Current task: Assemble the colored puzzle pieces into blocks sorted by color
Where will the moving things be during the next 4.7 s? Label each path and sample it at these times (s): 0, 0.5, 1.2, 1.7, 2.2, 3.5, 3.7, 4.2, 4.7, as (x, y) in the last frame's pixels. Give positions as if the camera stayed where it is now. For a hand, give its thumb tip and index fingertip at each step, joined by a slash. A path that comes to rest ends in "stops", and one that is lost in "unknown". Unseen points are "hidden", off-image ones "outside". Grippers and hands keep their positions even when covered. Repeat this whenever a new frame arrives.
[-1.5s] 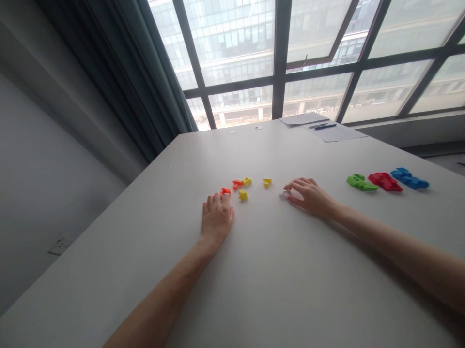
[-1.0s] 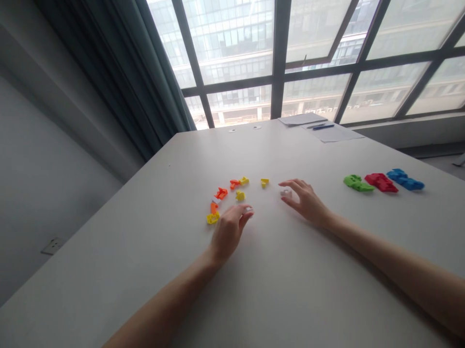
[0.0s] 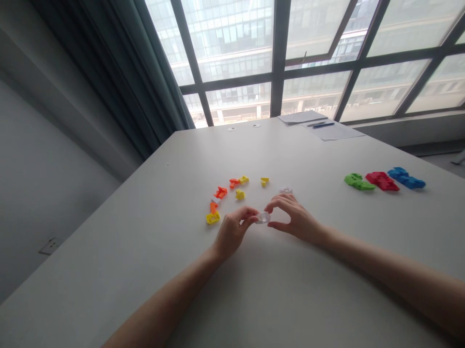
notched white puzzle piece: (263, 217) (270, 208) (277, 203) (275, 202) (276, 205) (274, 206) (273, 212) stops
flat-sided white puzzle piece: (216, 200) (216, 200) (232, 204) (247, 207) (259, 219) stops
left hand: (258, 215)/(259, 218) (244, 207)/(245, 202) (219, 199)/(217, 191) (247, 211)/(247, 206) (255, 223)/(259, 218) (256, 224)/(260, 215) (257, 226)/(259, 218) (258, 229)/(264, 215) (262, 236)/(273, 221)
right hand: (268, 223)/(268, 215) (276, 212)/(274, 206) (281, 204)/(281, 199) (280, 205)/(275, 201) (279, 207)/(274, 204) (284, 203)/(276, 200) (281, 209)/(273, 205) (285, 205)/(276, 200) (278, 215)/(275, 211)

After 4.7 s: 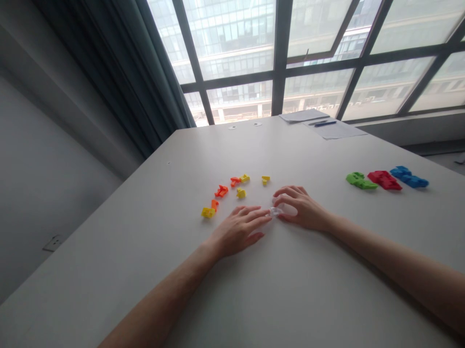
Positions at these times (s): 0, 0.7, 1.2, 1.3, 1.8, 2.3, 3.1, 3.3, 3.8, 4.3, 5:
small white puzzle piece: (279, 200) (279, 200) (279, 200) (276, 200) (269, 214) (269, 215) (270, 207) (270, 208) (271, 210) (269, 218) (268, 217)
notched white puzzle piece: (275, 212) (265, 220) (261, 212) (258, 209) (253, 207) (255, 210) (263, 207) (263, 207) (263, 209) (261, 216) (262, 214)
left hand: (263, 234)/(274, 220) (265, 228)/(263, 215) (258, 218)/(257, 213) (256, 215)/(254, 210) (251, 212)/(248, 208) (246, 205)/(247, 200) (259, 225)/(262, 200) (257, 227)/(261, 203) (260, 226)/(257, 222) (262, 230)/(255, 221) (260, 226)/(259, 222)
right hand: (279, 214)/(276, 209) (272, 222)/(269, 217) (280, 201)/(276, 193) (281, 200)/(279, 193) (276, 216)/(274, 209) (275, 218)/(273, 211) (277, 213)/(271, 203) (277, 212)/(271, 202) (276, 213)/(270, 205) (272, 224)/(266, 215) (273, 222)/(267, 214)

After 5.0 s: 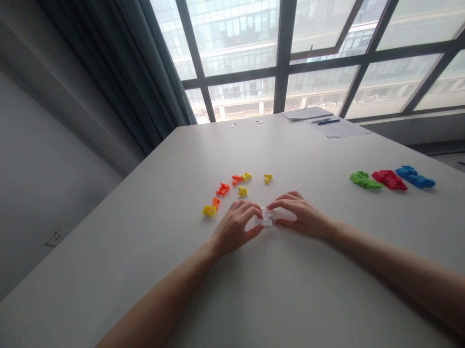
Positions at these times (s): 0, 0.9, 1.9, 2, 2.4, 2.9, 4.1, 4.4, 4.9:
left hand: (262, 225)/(261, 221) (266, 231)/(262, 223) (266, 235)/(260, 226) (266, 233)/(260, 226) (267, 233)/(260, 226) (266, 228)/(261, 223) (264, 220)/(257, 211) (263, 225)/(256, 203) (263, 225)/(258, 206)
right hand: (275, 221)/(269, 212) (276, 218)/(270, 209) (277, 229)/(269, 220) (276, 233)/(269, 224) (275, 231)/(268, 226) (275, 225)/(270, 220) (271, 220)/(265, 210) stops

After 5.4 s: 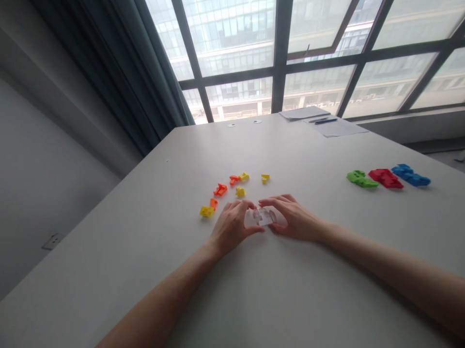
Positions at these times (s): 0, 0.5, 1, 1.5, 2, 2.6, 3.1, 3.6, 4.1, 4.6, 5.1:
small white puzzle piece: (267, 215) (267, 216) (268, 215) (272, 210) (274, 213) (274, 213) (272, 212) (312, 213) (358, 200) (340, 180) (338, 180)
notched white puzzle piece: (258, 213) (259, 214) (261, 212) (265, 207) (265, 208) (265, 208) (265, 209) (303, 211) (349, 198) (332, 179) (330, 178)
flat-sided white puzzle piece: (264, 221) (264, 221) (265, 220) (268, 216) (270, 219) (270, 219) (269, 217) (309, 219) (357, 205) (347, 195) (338, 185)
left hand: (262, 230)/(254, 211) (262, 230)/(253, 215) (262, 232)/(253, 218) (261, 233)/(257, 220) (248, 217)/(252, 206) stops
right hand: (271, 225)/(260, 205) (269, 226)/(260, 206) (270, 226)/(262, 206) (273, 221)/(268, 203) (282, 214)/(274, 201) (281, 208)/(273, 202) (268, 223)/(259, 202) (311, 224)/(300, 206) (361, 207)/(348, 193) (337, 183)/(331, 172) (340, 183)/(334, 169)

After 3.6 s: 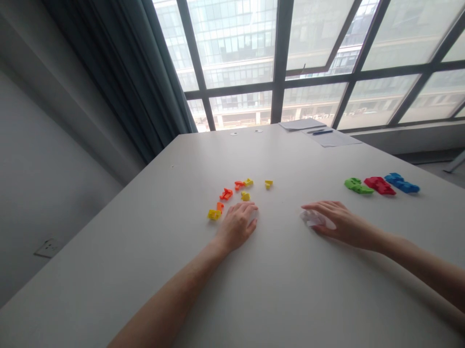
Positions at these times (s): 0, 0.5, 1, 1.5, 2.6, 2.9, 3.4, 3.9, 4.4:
small white puzzle piece: (314, 217) (355, 204) (339, 186) stops
notched white puzzle piece: (306, 215) (347, 202) (331, 185) stops
flat-sided white puzzle piece: (311, 222) (355, 209) (345, 200) (337, 191) stops
slim yellow puzzle piece: (245, 196) (245, 196) (245, 196) (245, 196) (245, 196) (245, 196) (245, 196) (246, 197) (253, 212)
left hand: (254, 220)/(258, 212) (254, 219)/(258, 211) (253, 219)/(258, 210) (253, 219)/(259, 209) (253, 219)/(258, 209) (244, 211)/(249, 201) (238, 210)/(237, 196) (246, 212)/(252, 200) (255, 217)/(257, 207)
right hand: (314, 226)/(302, 210) (358, 211)/(346, 198) (336, 189)/(329, 179) (339, 189)/(332, 176) (345, 180)/(338, 174) (297, 204)/(288, 200) (292, 212)/(283, 209) stops

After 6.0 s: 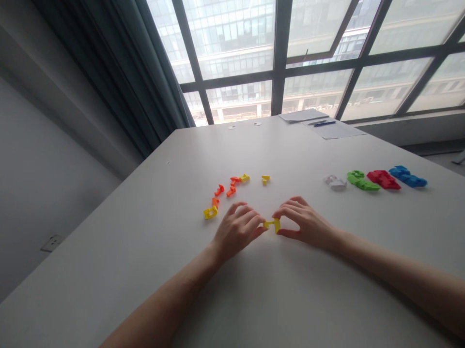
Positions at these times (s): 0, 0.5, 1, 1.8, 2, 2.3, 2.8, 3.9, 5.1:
slim yellow puzzle piece: (272, 224) (284, 199) (284, 199) (284, 198) (283, 198) (279, 195) stops
large yellow puzzle piece: (210, 213) (212, 210) (213, 208) (257, 217) (255, 219) (259, 218) (259, 217) (258, 214) (262, 215)
small yellow puzzle piece: (265, 179) (265, 179) (265, 179) (265, 179) (265, 179) (265, 179) (265, 179) (275, 212) (271, 220)
left hand: (265, 226)/(263, 225) (230, 206)/(231, 197) (217, 213)/(211, 214) (252, 219)/(255, 214) (252, 226)/(258, 213) (255, 222)/(265, 215) (259, 226)/(266, 219) (256, 219)/(257, 211) (256, 220)/(260, 210)
right hand: (277, 231)/(274, 222) (289, 204)/(287, 198) (290, 202)/(289, 197) (288, 203)/(286, 200) (288, 201)/(285, 199) (287, 195)/(283, 192) (268, 179)/(261, 178) (279, 209)/(281, 206) (277, 223)/(272, 215)

